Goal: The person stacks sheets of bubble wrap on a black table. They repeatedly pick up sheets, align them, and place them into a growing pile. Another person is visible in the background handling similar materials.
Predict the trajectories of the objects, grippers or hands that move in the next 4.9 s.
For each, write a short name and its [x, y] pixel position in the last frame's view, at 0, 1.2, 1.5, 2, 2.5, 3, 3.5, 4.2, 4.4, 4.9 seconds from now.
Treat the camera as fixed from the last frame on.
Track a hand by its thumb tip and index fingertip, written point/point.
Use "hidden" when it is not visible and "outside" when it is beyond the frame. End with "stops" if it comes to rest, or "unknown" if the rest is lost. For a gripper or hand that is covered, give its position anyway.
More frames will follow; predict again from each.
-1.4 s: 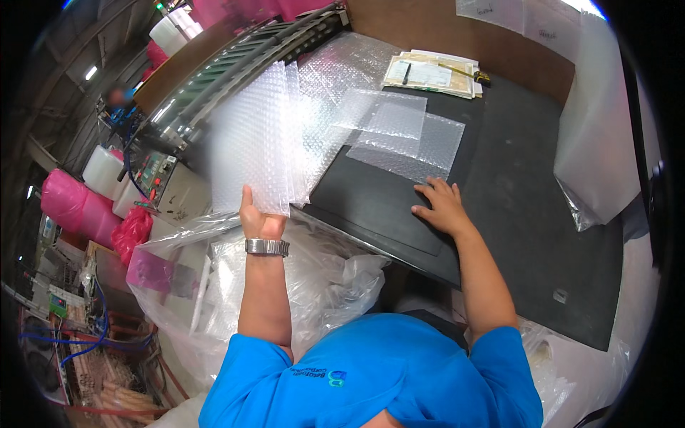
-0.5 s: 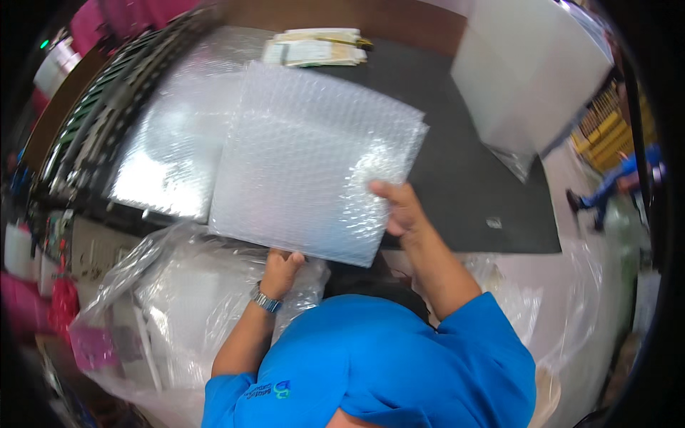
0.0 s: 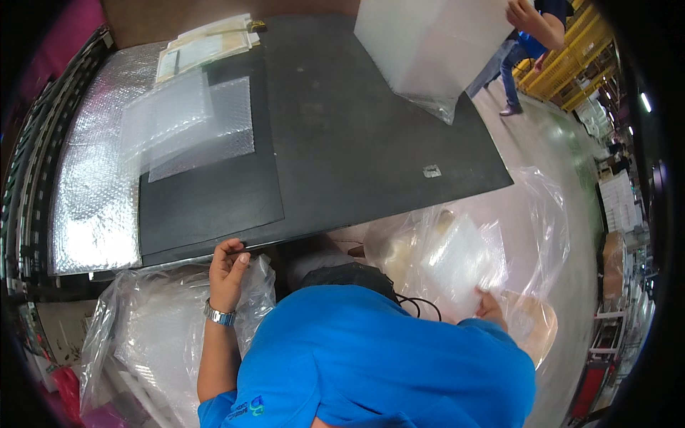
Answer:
stack of bubble wrap sheets: [205, 128] [237, 136] [244, 153] [268, 146] [268, 146] [268, 146] [248, 169] [265, 102] [258, 132] [241, 162]
bubble wrap sheet: [171, 112] [186, 172] [198, 181] [218, 196] [218, 196] [218, 196] [237, 201] hidden hidden hidden
bubble wrap sheet: [155, 128] [164, 196] [228, 234] [166, 357] [168, 345] [168, 345] [168, 345] hidden hidden hidden
bubble wrap sheet: hidden hidden hidden hidden [156, 129] [156, 129] [156, 129] [198, 145] [206, 174] hidden
large clear plastic bag: [166, 342] [166, 342] [166, 342] [166, 342] [166, 342] [177, 354] [145, 358] stops
left hand: [247, 256]/[241, 240] [210, 254]/[196, 231] [186, 233]/[156, 212] [162, 394]/[152, 395] [164, 362]/[147, 368] [267, 311]/[265, 298] [244, 249]/[226, 224] [245, 190]/[227, 172] [256, 207]/[250, 196] [185, 192]/[161, 190]
right hand: [482, 288]/[481, 287] [238, 198]/[227, 169] [267, 205]/[253, 175] [287, 133]/[295, 111] [303, 116]/[313, 110] [291, 132]/[301, 117] [287, 146]/[287, 116] [319, 120]/[311, 109] [304, 137]/[301, 123] [293, 151]/[285, 124]

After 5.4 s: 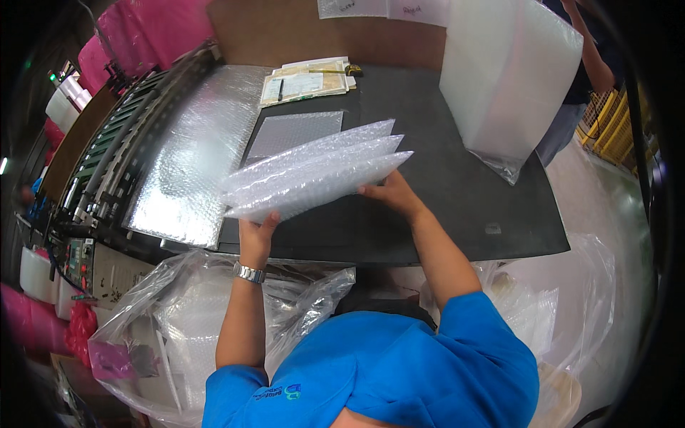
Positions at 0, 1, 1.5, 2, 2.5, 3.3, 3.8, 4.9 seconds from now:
stack of bubble wrap sheets: [316, 174] [261, 167] [150, 176] [148, 180] [145, 197] [124, 310] [192, 349] [170, 299]
left hand: [277, 213]/[246, 192] [256, 213]/[236, 206] [175, 231]/[159, 235] [172, 239]/[154, 241] [143, 245]/[158, 230] [142, 352]/[144, 339] [190, 376]/[198, 372] [187, 349]/[185, 326]
right hand: [361, 188]/[362, 156] [327, 178]/[337, 148] [330, 205]/[326, 181] [331, 208]/[326, 186] [332, 211]/[326, 190] [336, 211]/[328, 191] [335, 212]/[328, 192] [310, 283]/[288, 203]

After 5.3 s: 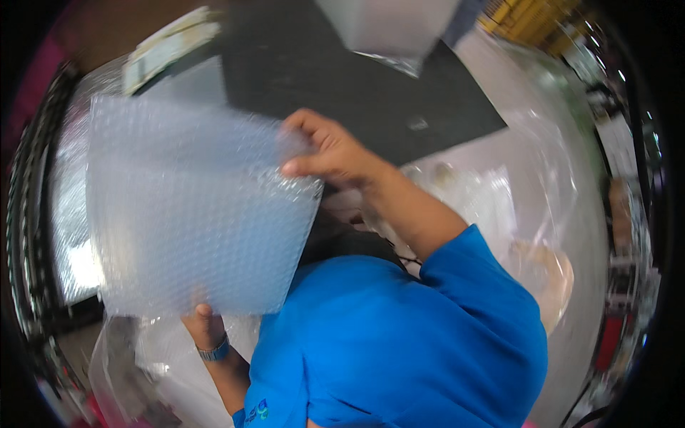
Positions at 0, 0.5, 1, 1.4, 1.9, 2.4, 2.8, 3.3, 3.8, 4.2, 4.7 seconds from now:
stack of bubble wrap sheets: [198, 209] [499, 228] hidden hidden hidden hidden hidden hidden hidden hidden hidden
bubble wrap sheet: [150, 128] [150, 128] [150, 128] [156, 136] [177, 226] [187, 361] [186, 357] [186, 357] hidden hidden hidden
bubble wrap sheet: [116, 149] [116, 149] [116, 149] [116, 149] [116, 149] [178, 175] [187, 172] stops
large clear plastic bag: [171, 369] [171, 369] [171, 369] [171, 369] [171, 369] [171, 369] [171, 369] [184, 392] [176, 373] [189, 348] [178, 372]
left hand: [205, 312]/[179, 270] [200, 246]/[182, 228] [178, 223]/[174, 218] [181, 225]/[176, 220] [201, 270]/[197, 260] [212, 387]/[206, 386] [197, 355]/[174, 357] [249, 342]/[241, 329] outside outside/[224, 427] [215, 351]/[193, 322]
right hand: [299, 172]/[287, 133] [508, 265]/[512, 262] [261, 112]/[251, 85] [170, 177]/[164, 149] [199, 203]/[192, 180] [200, 173]/[200, 148] [214, 211]/[192, 189] [251, 313]/[242, 319] [168, 318]/[152, 288] [190, 280]/[179, 276] [228, 150]/[223, 109]

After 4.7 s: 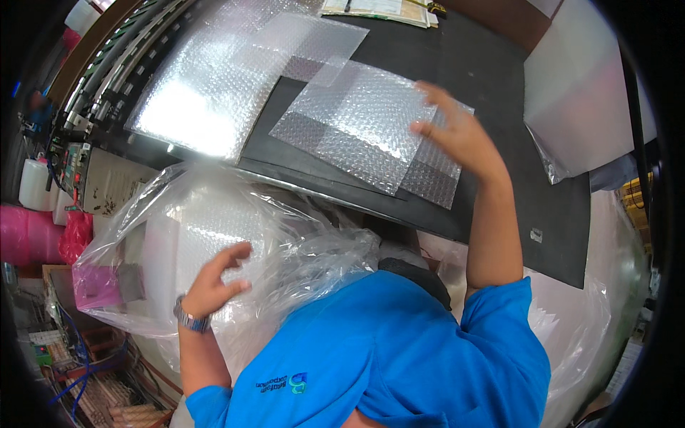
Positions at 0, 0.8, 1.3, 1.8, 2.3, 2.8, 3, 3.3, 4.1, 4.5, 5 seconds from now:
stack of bubble wrap sheets: [407, 144] [382, 135] [358, 141] [357, 157] [376, 122] [389, 108] [344, 129] [313, 100] [180, 85] [168, 108] [159, 111]
bubble wrap sheet: [353, 125] [344, 140] hidden hidden hidden hidden hidden hidden hidden hidden hidden
bubble wrap sheet: [310, 48] [325, 53] [357, 132] hidden hidden hidden hidden hidden hidden hidden hidden
left hand: [252, 285]/[250, 245] [337, 92]/[330, 80] [411, 157]/[411, 138] [307, 155]/[274, 132] [317, 166]/[271, 110] [316, 156]/[239, 131] [306, 155]/[214, 118] [281, 148]/[255, 131] [192, 150]/[172, 154] [161, 159]/[172, 142] [150, 169]/[162, 147]
right hand: [411, 138]/[422, 99] [407, 119]/[441, 83] [404, 121]/[428, 93] [401, 139]/[420, 96] [456, 154]/[465, 98] [452, 139]/[462, 113] [463, 123]/[461, 95] [417, 66]/[443, 27] [385, 148]/[386, 124] stops

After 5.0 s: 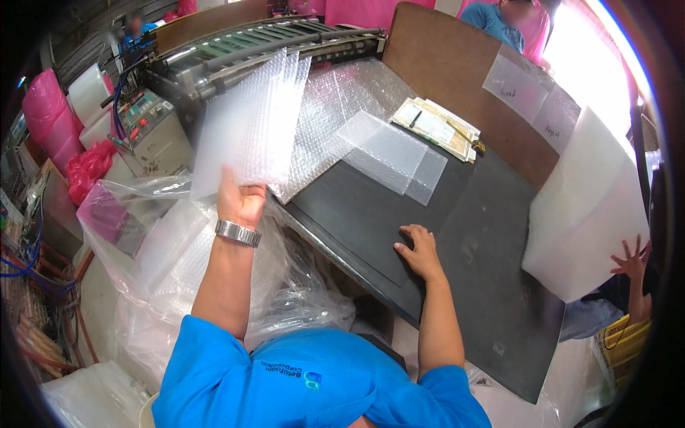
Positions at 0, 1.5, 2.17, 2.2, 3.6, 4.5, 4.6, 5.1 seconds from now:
stack of bubble wrap sheets: [255, 128] outside hidden hidden hidden hidden hidden hidden
stack of bubble wrap sheets: [394, 158] [394, 158] [394, 158] [394, 158] [385, 155] [394, 181] [380, 189] [381, 194]
left hand: [223, 164]/[239, 156] [362, 237]/[363, 224] [361, 240]/[362, 227] [361, 240]/[362, 227] [348, 212]/[347, 199] [348, 220]/[304, 172] [358, 226]/[314, 165] [348, 204]/[330, 177]
right hand: [397, 247]/[403, 229] outside [448, 382]/[459, 380] [445, 379]/[457, 377] [407, 182]/[432, 168] [468, 222]/[476, 168] [470, 223]/[468, 164] [467, 194]/[489, 156]

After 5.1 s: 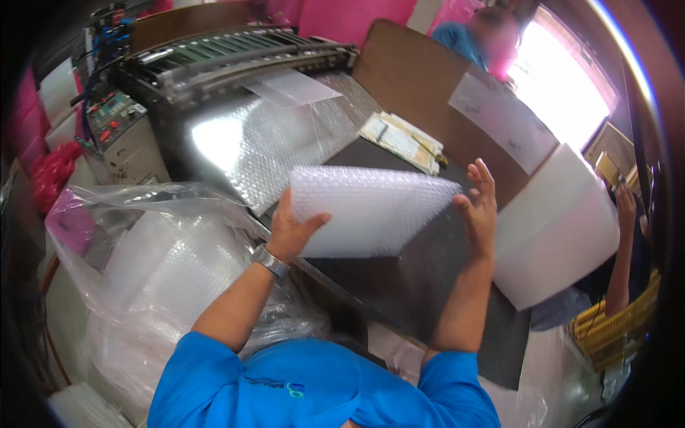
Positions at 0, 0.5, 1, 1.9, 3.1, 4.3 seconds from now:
stack of bubble wrap sheets: [369, 209] [343, 179] [323, 158] [353, 193] [358, 218] [439, 179]
bubble wrap sheet: hidden hidden hidden hidden [253, 161] [197, 272]
left hand: [331, 217]/[312, 191] [310, 214]/[296, 199] [288, 206]/[273, 194] [305, 219]/[279, 187] [203, 200]/[212, 192] [233, 295]/[224, 270]
right hand: [443, 208]/[462, 173] [379, 233]/[392, 216] [363, 252]/[370, 236] [391, 229]/[396, 205] [397, 239]/[394, 237] [442, 223]/[439, 220]

